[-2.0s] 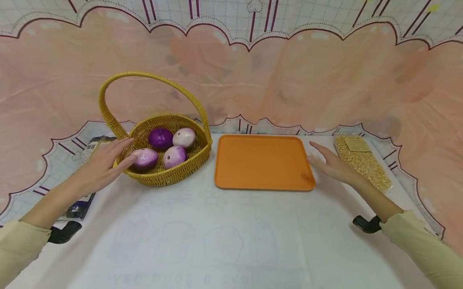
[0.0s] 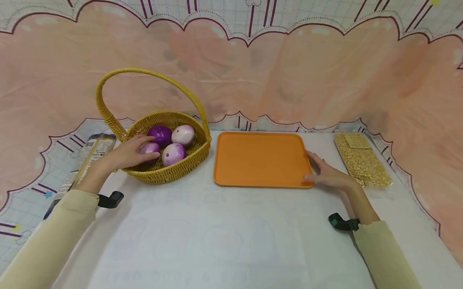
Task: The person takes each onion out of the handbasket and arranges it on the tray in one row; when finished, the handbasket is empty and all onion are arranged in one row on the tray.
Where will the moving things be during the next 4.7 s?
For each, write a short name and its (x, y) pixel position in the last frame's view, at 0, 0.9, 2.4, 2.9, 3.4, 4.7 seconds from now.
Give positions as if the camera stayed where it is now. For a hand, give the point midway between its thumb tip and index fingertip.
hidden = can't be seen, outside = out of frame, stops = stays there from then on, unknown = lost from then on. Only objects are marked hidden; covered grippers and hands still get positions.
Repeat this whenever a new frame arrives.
purple onion: (148, 152) (148, 144) (156, 154) (153, 148) (150, 136) (246, 156)
left hand: (153, 147) (151, 141) (160, 153) (156, 146) (156, 132) (250, 155)

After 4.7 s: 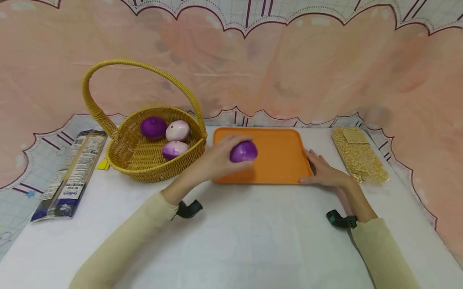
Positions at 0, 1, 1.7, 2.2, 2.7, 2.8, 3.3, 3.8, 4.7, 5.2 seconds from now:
purple onion: (244, 153) (292, 131) (295, 132) (296, 134) (293, 137) stops
left hand: (248, 152) (291, 129) (295, 129) (297, 129) (284, 154) (275, 162) (220, 167) (174, 118) (166, 122) (161, 118)

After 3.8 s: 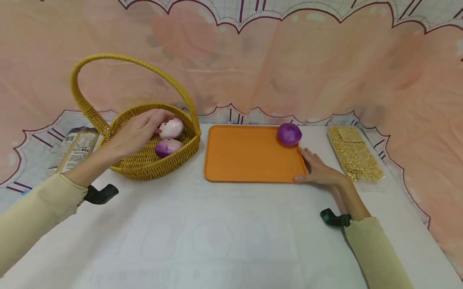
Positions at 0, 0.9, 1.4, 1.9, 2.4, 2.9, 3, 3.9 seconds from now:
left hand: (166, 116) (159, 119) (155, 116) (154, 120) (155, 125) stops

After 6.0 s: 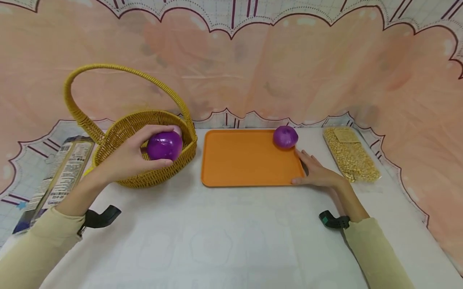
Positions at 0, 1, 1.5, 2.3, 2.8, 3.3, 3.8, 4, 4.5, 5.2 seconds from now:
dark purple onion: (165, 147) (230, 144) (252, 129) (259, 131) (261, 132) stops
left hand: (168, 147) (234, 143) (254, 128) (260, 130) (262, 130) (265, 131) (263, 123) (257, 134) (216, 175) (185, 160)

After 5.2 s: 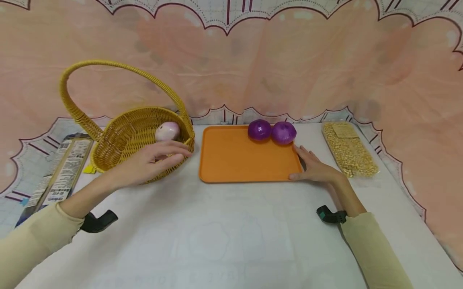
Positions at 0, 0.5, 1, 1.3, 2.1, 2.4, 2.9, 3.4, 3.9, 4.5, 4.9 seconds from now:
pale white-pink onion: (167, 132) (167, 132) (167, 132) (167, 132) (169, 132) (169, 133) (169, 134) (159, 126) (152, 115) (157, 131) (194, 147)
left hand: (181, 157) (154, 123) (161, 120) (158, 115) (166, 128) (168, 129) (170, 132) (162, 123) (158, 112) (161, 128) (197, 147)

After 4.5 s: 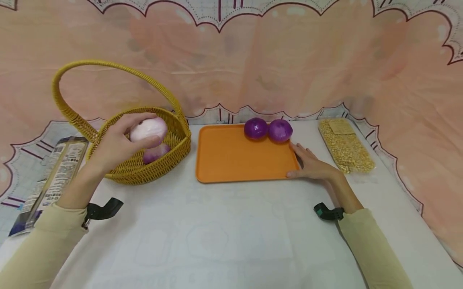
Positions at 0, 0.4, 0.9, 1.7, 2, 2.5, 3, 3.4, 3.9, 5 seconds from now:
pale white-pink onion: (149, 131) (187, 147) (213, 146) (228, 123) (230, 123) (234, 125) stops
left hand: (154, 128) (190, 147) (218, 144) (230, 119) (232, 119) (235, 121) (236, 121) stops

